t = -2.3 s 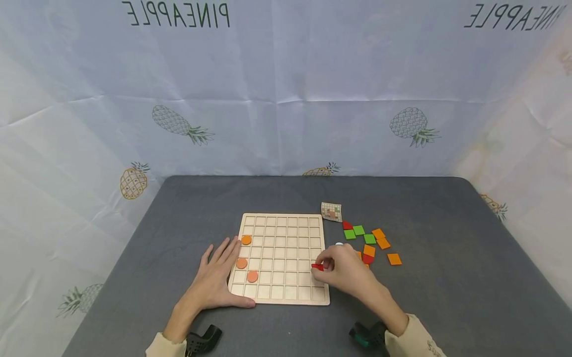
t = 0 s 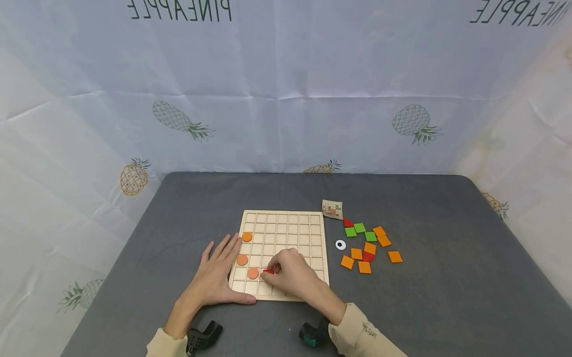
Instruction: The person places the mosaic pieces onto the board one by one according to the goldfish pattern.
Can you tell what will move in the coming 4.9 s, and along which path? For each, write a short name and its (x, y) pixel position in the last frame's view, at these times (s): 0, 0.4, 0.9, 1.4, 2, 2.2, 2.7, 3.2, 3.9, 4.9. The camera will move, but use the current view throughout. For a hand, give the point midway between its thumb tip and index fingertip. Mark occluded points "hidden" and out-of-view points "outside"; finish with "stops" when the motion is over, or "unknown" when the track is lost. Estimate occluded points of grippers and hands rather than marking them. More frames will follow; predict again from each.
right hand: (262, 279) (265, 282) (264, 280) (266, 280) (286, 254) (301, 250) (327, 249) (341, 250) (339, 248) (334, 246)

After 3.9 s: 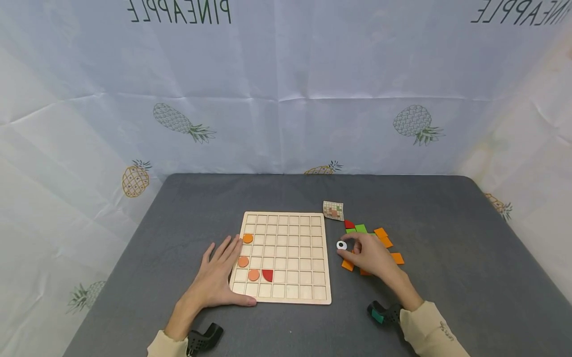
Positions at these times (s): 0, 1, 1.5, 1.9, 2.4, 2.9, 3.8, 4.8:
round white eye tile: (341, 245) (334, 242) (318, 245) (306, 250) (294, 255) (280, 258) (266, 263) (267, 261)
right hand: (340, 249) (335, 248) (316, 252) (304, 257) (292, 261) (277, 264) (262, 270) (264, 268)

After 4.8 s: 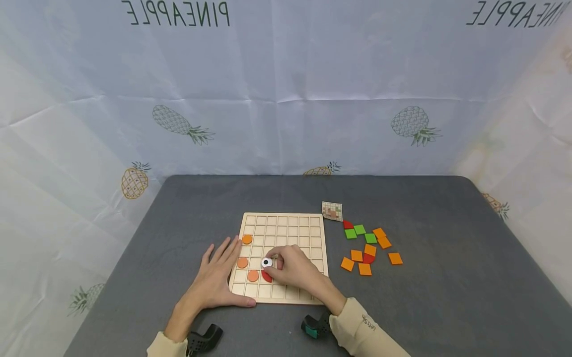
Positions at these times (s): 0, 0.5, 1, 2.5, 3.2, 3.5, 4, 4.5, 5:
orange square tile: (347, 264) (347, 264) (347, 264) (348, 263) (344, 260) (339, 258) (328, 255) (311, 250) (289, 249)
right hand: (263, 268) (263, 269) (265, 268) (344, 270) (342, 266) (336, 264) (325, 259) (308, 255) (285, 254)

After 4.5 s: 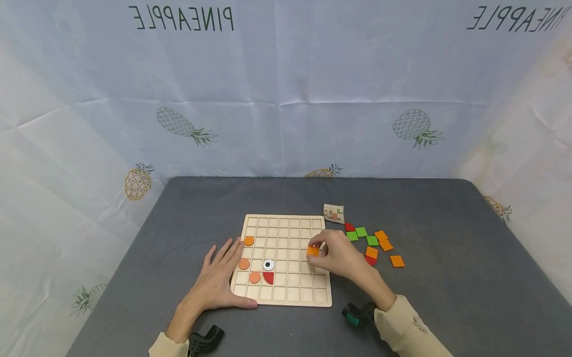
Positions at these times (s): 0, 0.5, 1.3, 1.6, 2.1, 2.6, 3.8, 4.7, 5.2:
orange square tile: (313, 252) (291, 251) (269, 252) stops
right hand: (309, 256) (287, 256) (265, 257) (266, 255) (266, 255) (279, 249) (368, 262) (366, 260) (364, 259)

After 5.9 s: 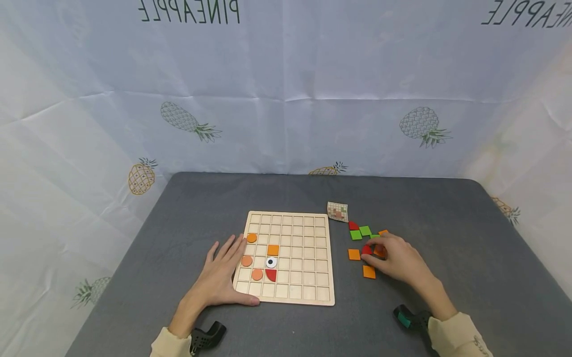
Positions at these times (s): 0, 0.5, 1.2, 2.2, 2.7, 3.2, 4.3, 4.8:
red quarter-circle tile: (366, 250) (361, 244) (343, 241) (288, 237) (276, 238) stops
right hand: (365, 257) (361, 250) (342, 248) (284, 242) (272, 244) (272, 244) (279, 241) (297, 240)

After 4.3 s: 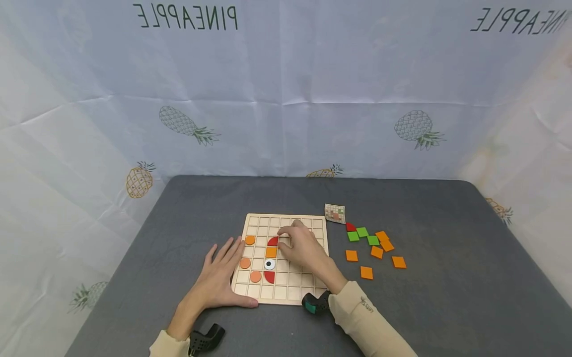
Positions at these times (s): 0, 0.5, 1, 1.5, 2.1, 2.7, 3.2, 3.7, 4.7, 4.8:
orange square tile: (351, 256) (351, 256) (351, 256) (351, 256) (351, 254) (343, 248) (318, 248) (301, 251) (284, 253) (284, 253)
right hand: (277, 242) (295, 242) (321, 249) (347, 255) (350, 259) (341, 254) (315, 255) (297, 256) (280, 258) (280, 258)

